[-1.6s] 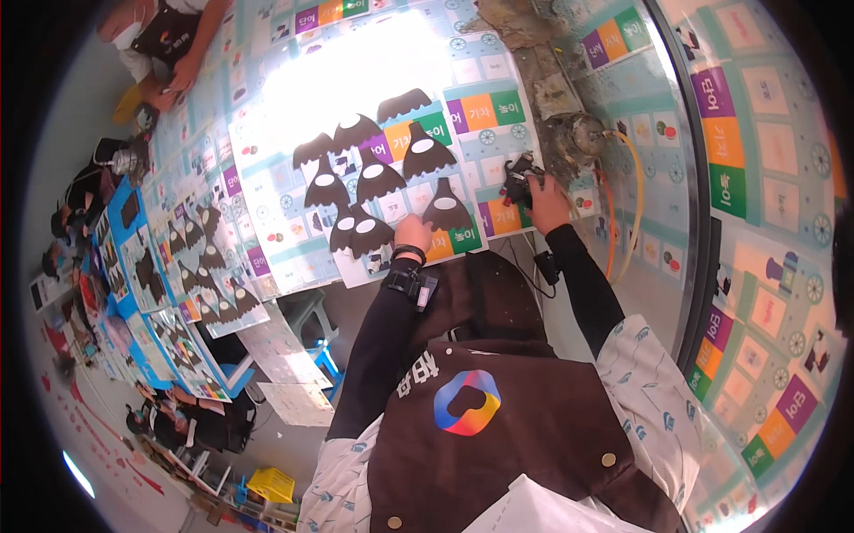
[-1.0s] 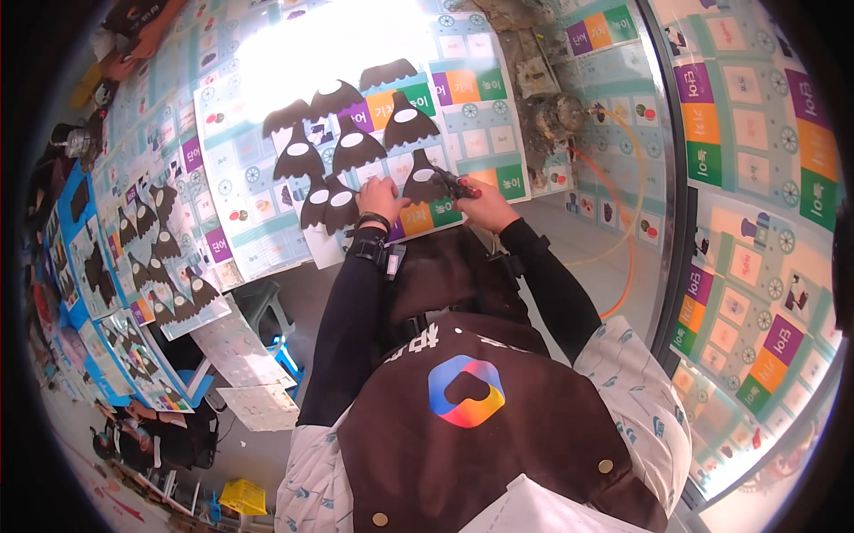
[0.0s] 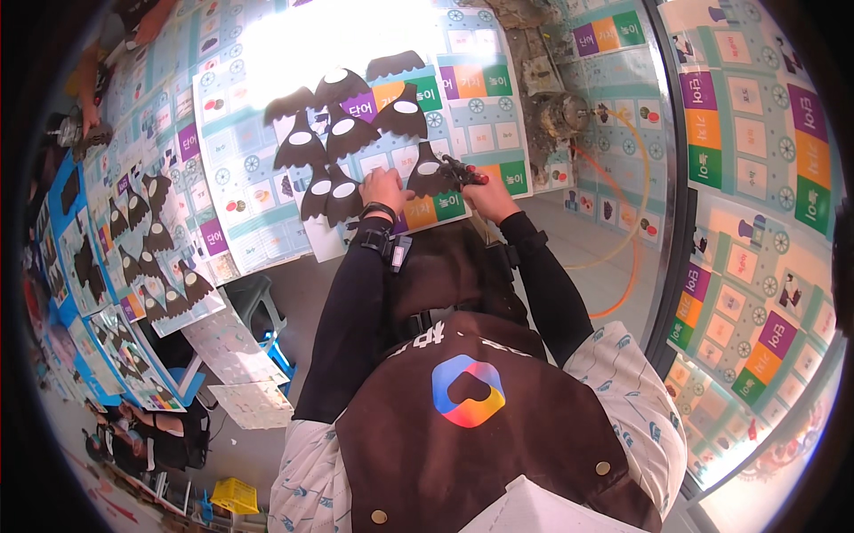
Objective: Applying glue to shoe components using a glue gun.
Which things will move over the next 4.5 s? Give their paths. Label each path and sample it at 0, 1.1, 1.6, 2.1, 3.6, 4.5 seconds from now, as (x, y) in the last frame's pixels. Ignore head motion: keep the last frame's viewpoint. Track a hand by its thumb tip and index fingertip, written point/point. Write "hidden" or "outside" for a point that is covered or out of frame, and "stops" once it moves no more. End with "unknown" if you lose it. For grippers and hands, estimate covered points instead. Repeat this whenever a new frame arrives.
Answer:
black glue spray gun with red knob: (462, 173) (459, 181) (452, 176) (464, 168) (404, 181) (405, 189)
dark brown shoe piece with white oval: (344, 197) (344, 197) (344, 197) (344, 197) (383, 187) (380, 186)
right hand: (467, 194)/(466, 191) (466, 197)/(464, 193) (461, 192)/(452, 184) (470, 184)/(464, 174) (409, 197)/(407, 195) (413, 205)/(412, 203)

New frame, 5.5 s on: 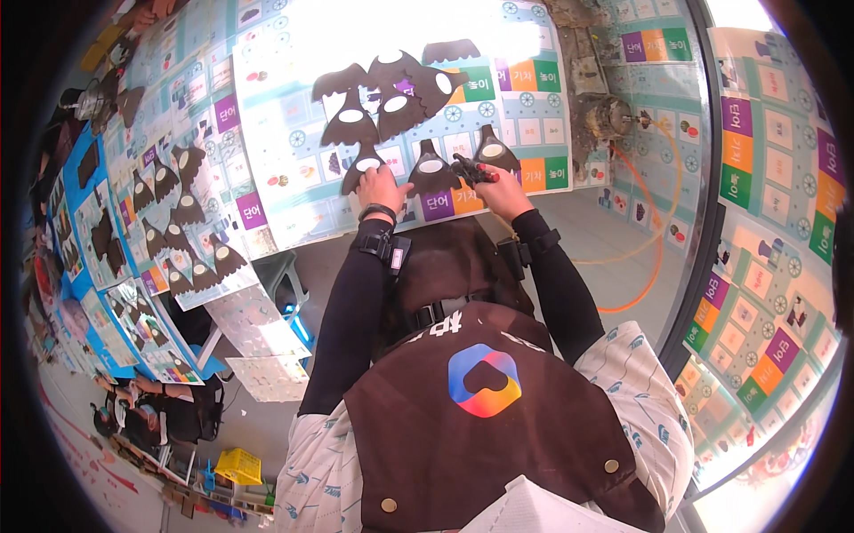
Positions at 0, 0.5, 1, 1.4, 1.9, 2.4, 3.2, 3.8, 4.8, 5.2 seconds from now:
black glue spray gun with red knob: (472, 171) (454, 179) (472, 172) (459, 170) (397, 175) (390, 162) (382, 175) (398, 167) (389, 178) (414, 169)
dark brown shoe piece with white oval: (364, 169) (364, 169) (364, 169) (363, 171) (364, 177) (360, 179) (347, 184) (344, 185) (324, 193) (321, 197)
left hand: (409, 184)/(389, 181) (409, 185)/(389, 181) (404, 186)/(387, 178) (365, 188)/(340, 177) (366, 199)/(353, 201) stops
right hand: (480, 186)/(476, 181) (463, 195)/(457, 190) (480, 186)/(475, 182) (466, 192)/(460, 181) (402, 192)/(404, 184) (395, 177)/(399, 174) (392, 188)/(391, 187) (405, 180)/(403, 177) (396, 191)/(397, 190) (422, 191)/(420, 185)

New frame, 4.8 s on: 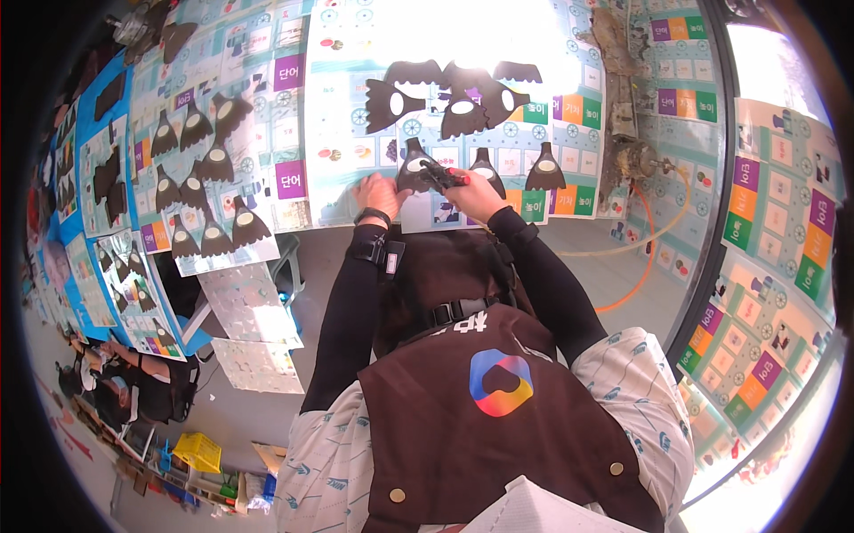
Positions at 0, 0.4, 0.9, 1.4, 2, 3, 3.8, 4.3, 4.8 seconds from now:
black glue spray gun with red knob: (443, 176) (470, 172) (504, 178) (483, 141) (480, 148) (437, 116) (433, 123) (439, 120) (440, 123)
dark brown shoe piece with white oval: (391, 104) (391, 104) (390, 105) (411, 111) (410, 110) (411, 127) stops
left hand: (408, 193)/(393, 194) (409, 193)/(394, 195) (377, 106)/(368, 88) (383, 124)/(377, 126) (394, 122)/(380, 116) (401, 147)/(386, 152) stops
right hand: (448, 190)/(447, 189) (474, 194)/(471, 188) (506, 198)/(498, 186) (482, 161)/(477, 156) (484, 169)/(477, 163) (439, 130)/(437, 129) (436, 137)/(433, 135) (444, 138)/(445, 136) (449, 136)/(449, 136)

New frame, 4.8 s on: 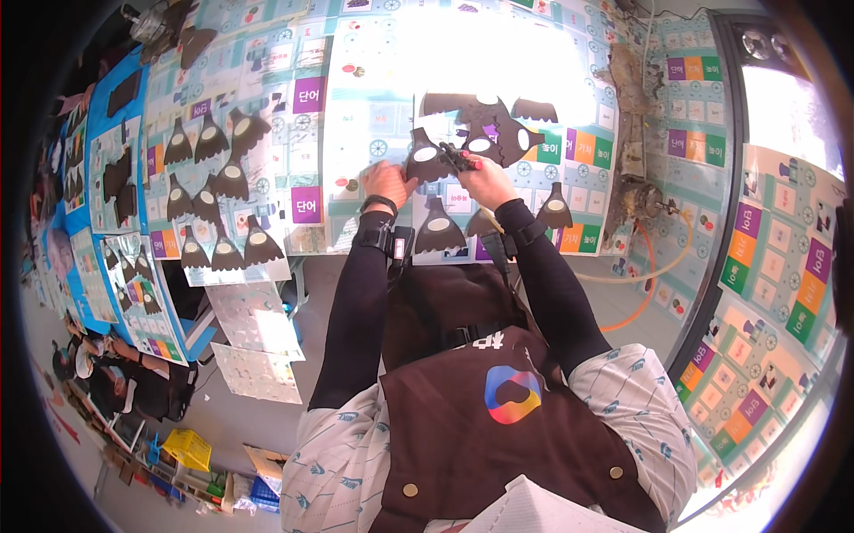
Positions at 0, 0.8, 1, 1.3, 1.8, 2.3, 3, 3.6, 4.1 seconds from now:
black glue spray gun with red knob: (456, 159) (457, 153) (454, 148) (467, 158) (542, 176) (501, 155) (492, 155) (495, 162) (504, 156)
dark brown shoe piece with white oval: (427, 160) (428, 159) (426, 161) (428, 160) (409, 160) stops
dark brown shoe piece with white oval: (482, 148) (482, 148) (482, 148) (482, 148) (481, 151) (466, 161) stops
left hand: (415, 181)/(401, 182) (414, 180)/(400, 181) (415, 181)/(401, 182) (413, 180)/(399, 180) (467, 165)/(451, 154) (450, 177)/(434, 178) stops
right hand: (464, 173)/(464, 172) (466, 170)/(466, 169) (455, 171)/(453, 163) (473, 172)/(473, 171) (540, 194)/(535, 190) (505, 169)/(500, 171) (496, 173)/(493, 171) (501, 177)/(500, 179) (507, 173)/(509, 180)

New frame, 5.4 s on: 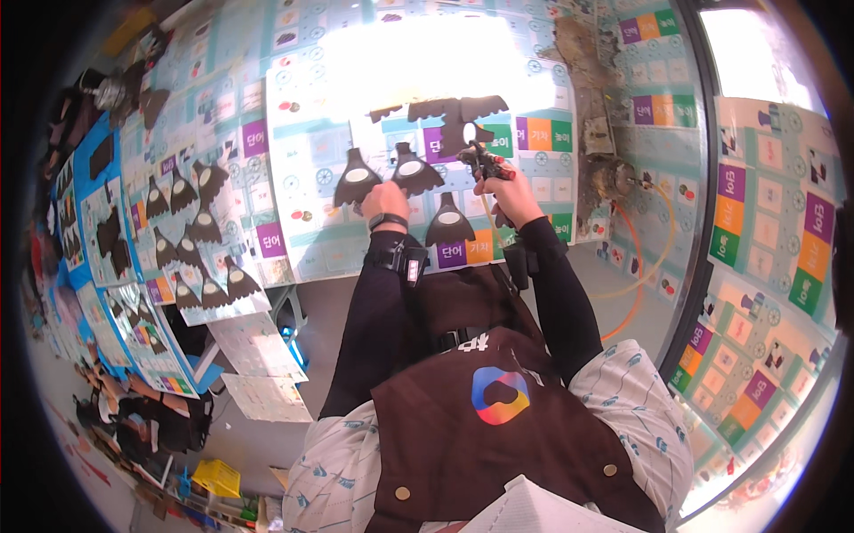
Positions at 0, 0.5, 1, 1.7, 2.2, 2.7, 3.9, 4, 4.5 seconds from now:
black glue spray gun with red knob: (486, 164) (559, 178) (539, 170) (506, 154) (505, 157) (516, 156) (507, 167) (516, 163) (514, 152)
dark brown shoe piece with white oval: (464, 135) (463, 136) (490, 154) (483, 160) stops
left hand: (405, 192)/(393, 195) (450, 150)/(425, 133) (474, 165)/(456, 152) (464, 174)/(451, 174) stops
right hand: (485, 186)/(482, 180) (561, 198)/(553, 187) (542, 190)/(534, 174) (508, 171)/(508, 172) (511, 172)/(513, 177) (517, 172)/(518, 177) (512, 182)/(512, 185) (520, 179)/(520, 182) (514, 167)/(512, 166)

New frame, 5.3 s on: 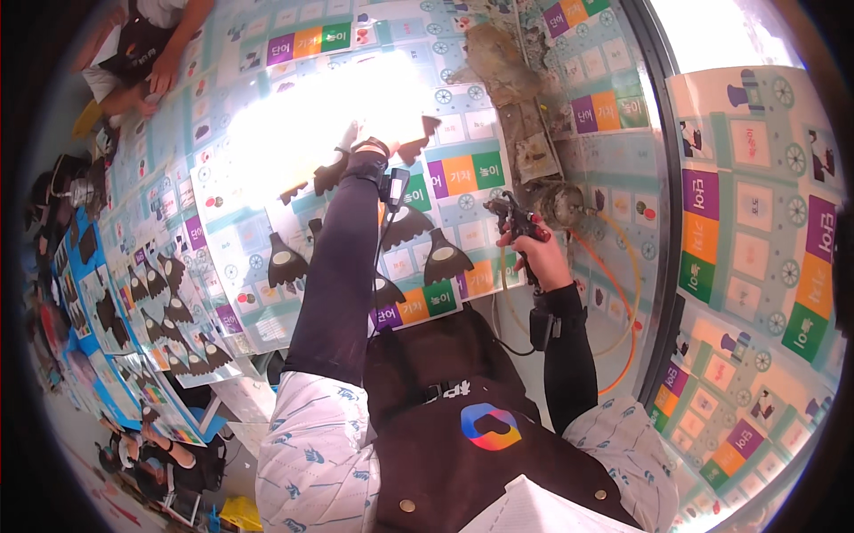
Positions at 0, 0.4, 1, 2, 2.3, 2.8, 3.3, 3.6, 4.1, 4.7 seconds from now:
black glue spray gun with red knob: (515, 220) (461, 164) (440, 136) (445, 141) stops
dark brown shoe piece with white oval: (418, 140) (412, 152) (398, 157) (400, 158) (404, 158) (404, 158) (403, 159) (407, 158) (408, 157) (402, 160)
left hand: (400, 155)/(386, 146) (397, 166)/(386, 159) (397, 172)/(387, 170) (399, 171)/(388, 170) (400, 172)/(388, 171) (400, 172)/(389, 171) (400, 172)/(388, 171) (400, 172)/(388, 171) (400, 172)/(388, 171) (369, 166)/(353, 170)
right hand: (519, 241)/(509, 226) (464, 185)/(456, 180) (442, 156)/(436, 158) (450, 159)/(451, 168) (454, 158)/(455, 167) (453, 163)/(454, 173) (448, 165)/(446, 174) (450, 163)/(449, 171) (452, 157)/(448, 164) (450, 166)/(438, 165)

